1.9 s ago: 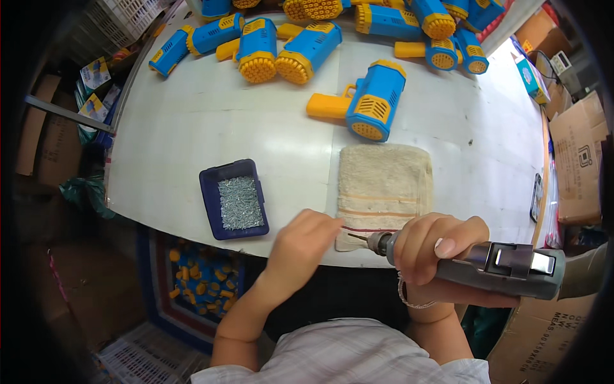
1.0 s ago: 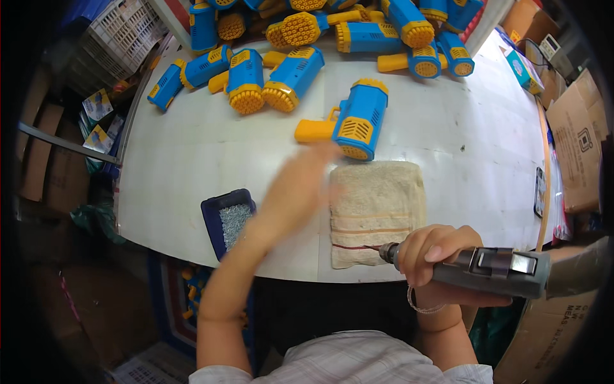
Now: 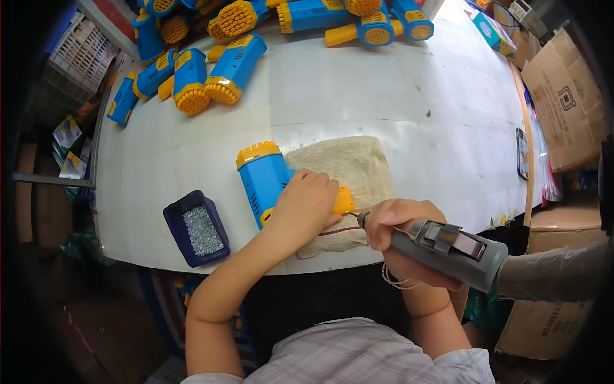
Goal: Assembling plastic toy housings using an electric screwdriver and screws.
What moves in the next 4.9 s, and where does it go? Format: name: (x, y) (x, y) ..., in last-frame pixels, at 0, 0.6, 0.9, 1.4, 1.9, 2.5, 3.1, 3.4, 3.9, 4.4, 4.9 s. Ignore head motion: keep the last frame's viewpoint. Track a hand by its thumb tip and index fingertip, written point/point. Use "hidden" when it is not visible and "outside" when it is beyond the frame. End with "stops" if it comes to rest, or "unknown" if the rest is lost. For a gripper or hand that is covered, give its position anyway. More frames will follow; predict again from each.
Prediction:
gray electric screwdriver: (436, 248) (456, 232) (455, 228) (426, 258) (414, 262) (439, 249) (459, 242) (439, 250) (416, 246) (443, 231) (414, 240)
blue and yellow toy bubble gun: (271, 187) (262, 192) (87, 286) hidden hidden hidden hidden hidden hidden hidden hidden
blue and yellow toy bubble gun: (235, 68) (235, 68) (235, 68) (235, 68) (235, 68) (235, 63) (269, 209) (259, 200) (261, 200) (159, 252) hidden
left hand: (336, 217)/(330, 195) (331, 218)/(325, 191) (153, 265)/(122, 228) (211, 235)/(206, 236) (310, 241)/(306, 235) (274, 88)/(242, 65) (252, 216)/(291, 199) (323, 226)/(335, 197) (332, 221)/(336, 194) (177, 255)/(123, 212) (208, 232)/(204, 233)
right hand: (458, 297)/(379, 214) (497, 271)/(420, 189) (508, 266)/(433, 177) (491, 295)/(376, 234) (478, 308)/(361, 249) (492, 282)/(394, 229) (500, 284)/(417, 215) (451, 268)/(387, 227) (447, 290)/(368, 227) (501, 277)/(416, 194) (484, 283)/(364, 211)

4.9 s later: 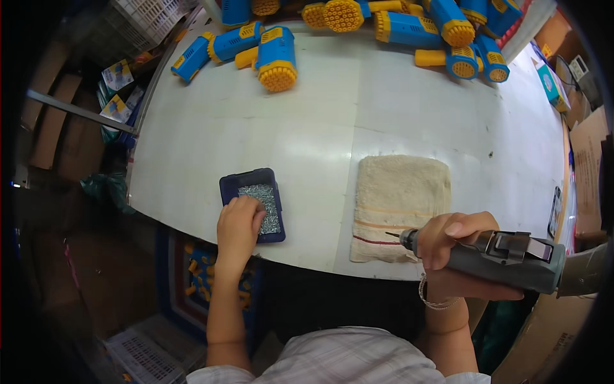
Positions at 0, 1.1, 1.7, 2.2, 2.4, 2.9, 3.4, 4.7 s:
gray electric screwdriver: (487, 258) (502, 271) (515, 273) (483, 257) (475, 249) (504, 254) (485, 255) (511, 268)
blue and yellow toy bubble gun: (276, 58) (283, 46) (340, 213) (321, 192) (321, 190) (315, 193) hidden hidden
left hand: (262, 210)/(258, 210) (300, 63)/(270, 57) (309, 210)/(354, 191) (383, 224)/(382, 202) (384, 222)/(383, 201) (381, 224)/(384, 193) (249, 224)/(247, 209) (369, 45)/(357, 7)
right hand: (524, 303)/(457, 227) (536, 307)/(470, 270) (537, 312)/(490, 253) (498, 302)/(441, 225) (479, 278)/(433, 217) (524, 301)/(497, 191) (518, 297)/(460, 206) (537, 301)/(482, 241)

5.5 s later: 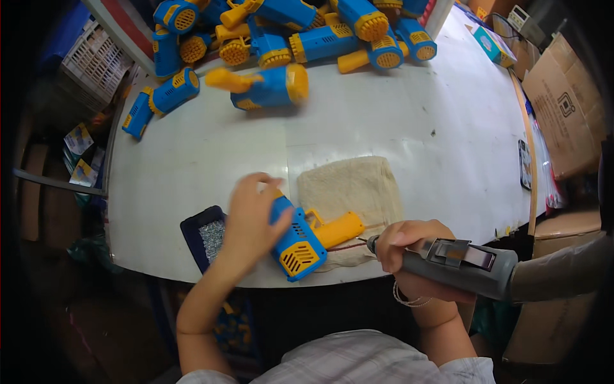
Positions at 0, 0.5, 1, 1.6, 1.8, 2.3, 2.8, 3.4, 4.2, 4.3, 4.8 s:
gray electric screwdriver: (446, 265) (413, 252) (456, 268) (369, 304) (362, 299) (359, 301) (388, 312) (429, 276) (429, 239) (468, 242) (499, 143)
blue and yellow toy bubble gun: (293, 238) (279, 223) (269, 235) hidden hidden hidden hidden hidden hidden hidden hidden
blue and yellow toy bubble gun: (269, 88) (269, 88) (269, 88) (269, 88) (269, 88) (269, 88) (271, 136) (268, 204) (271, 203) (265, 201) hidden
left hand: (296, 216)/(287, 192) (343, 243)/(344, 219) (337, 247)/(332, 213) (227, 252)/(223, 248) (219, 246)/(219, 249) (320, 267)/(326, 262) (259, 177)/(272, 168) (335, 235)/(325, 211) (340, 230)/(331, 209) (336, 230)/(327, 204) (172, 263)/(150, 232)
right hand: (471, 305)/(389, 232) (448, 291)/(382, 230) (510, 287)/(447, 200) (489, 301)/(384, 239) (489, 302)/(381, 246) (486, 321)/(405, 291) (501, 308)/(409, 283) (458, 282)/(403, 250) (476, 251)/(386, 186) (499, 247)/(419, 160) (489, 184)/(445, 111)

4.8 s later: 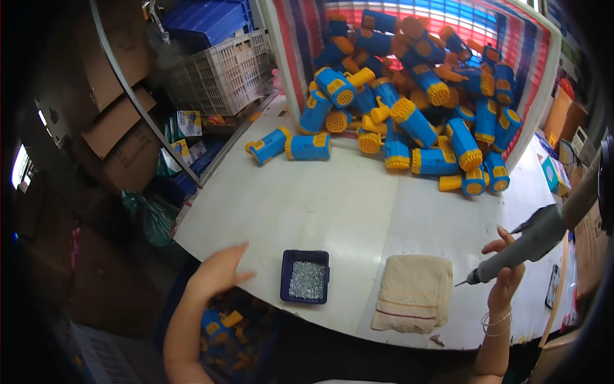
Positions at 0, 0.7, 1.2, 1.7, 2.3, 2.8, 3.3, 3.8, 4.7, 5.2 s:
gray electric screwdriver: (518, 246) (533, 169) (533, 169) (533, 169) (533, 169) (523, 135) (494, 176) (500, 207) (505, 229) (507, 228)
blue and yellow toy bubble gun: (270, 145) (267, 145) (367, 179) (367, 179) (367, 179) (380, 161) (399, 211) stops
large crate with striped lining: (413, 67) (413, 67) (419, 66) (421, 60) (420, 62) (416, 125) stops
left hand: (253, 274)/(247, 241) (271, 168)/(254, 159) (294, 92)/(271, 85) (273, 83)/(272, 84) (308, 103)/(301, 91) (379, 190)/(375, 155) (369, 224)/(369, 201) (341, 235)/(342, 231) (419, 255)/(422, 255) (422, 253)/(428, 254)
right hand: (512, 272)/(500, 232) (541, 212)/(539, 203) (537, 144)/(545, 138) (531, 139)/(532, 139) (545, 155)/(545, 146) (525, 158)/(528, 141) (488, 191)/(478, 195) (507, 208)/(486, 214) (532, 219)/(492, 208) (508, 214)/(496, 212)

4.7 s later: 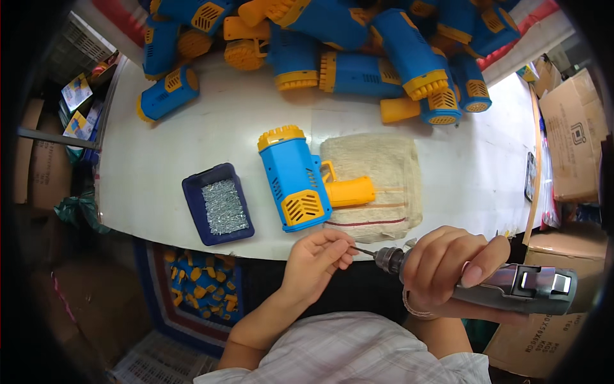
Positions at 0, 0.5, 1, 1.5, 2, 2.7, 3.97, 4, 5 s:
gray electric screwdriver: (482, 279) (485, 279) (483, 280) (465, 242) (450, 227) (487, 266) (502, 267) (502, 268) (461, 192)
blue and yellow toy bubble gun: (296, 180) (296, 180) (296, 180) (296, 180) (293, 173) (134, 308) hidden hidden hidden
blue and yellow toy bubble gun: (321, 17) (321, 17) (321, 17) (321, 17) (321, 17) (321, 17) (296, 89) (292, 115) (283, 171)
left hand: (341, 243)/(347, 240) (345, 242)/(356, 240) (350, 245)/(363, 244) (355, 247)/(352, 243) (338, 214)/(334, 210) (171, 291)/(167, 293) (312, 113)/(274, 70) (306, 133)/(269, 95) (348, 193)/(351, 174)
right hand: (521, 325)/(470, 275) (493, 302)/(475, 278) (491, 299)/(462, 280) (489, 283)/(438, 215) (438, 229)/(410, 206) (519, 298)/(467, 229) (525, 305)/(482, 251) (523, 302)/(478, 249) (476, 234)/(410, 157)

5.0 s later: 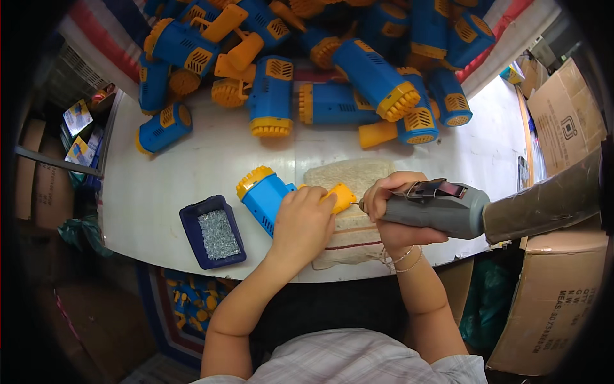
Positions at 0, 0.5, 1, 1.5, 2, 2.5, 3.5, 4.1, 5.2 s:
gray electric screwdriver: (427, 209) (423, 201) (458, 220) (436, 240) (429, 286) (455, 271) (480, 262) (456, 250) (475, 222)
blue and yellow toy bubble gun: (272, 95) (272, 95) (272, 95) (272, 95) (272, 95) (272, 95) (272, 101) (280, 227) (237, 249)
left hand: (332, 217)/(333, 199) (332, 217)/(334, 198) (327, 216)/(327, 174) (227, 244)/(225, 237) (304, 249)/(309, 250) (322, 243)/(326, 242) (242, 91)/(235, 94) (331, 215)/(326, 196) (278, 244)/(255, 184)
right hand: (448, 248)/(382, 180) (448, 237)/(380, 183) (491, 256)/(429, 167) (478, 278)/(398, 207) (490, 319)/(403, 277) (503, 309)/(426, 267) (513, 303)/(459, 245) (472, 296)/(414, 223) (502, 267)/(448, 169)

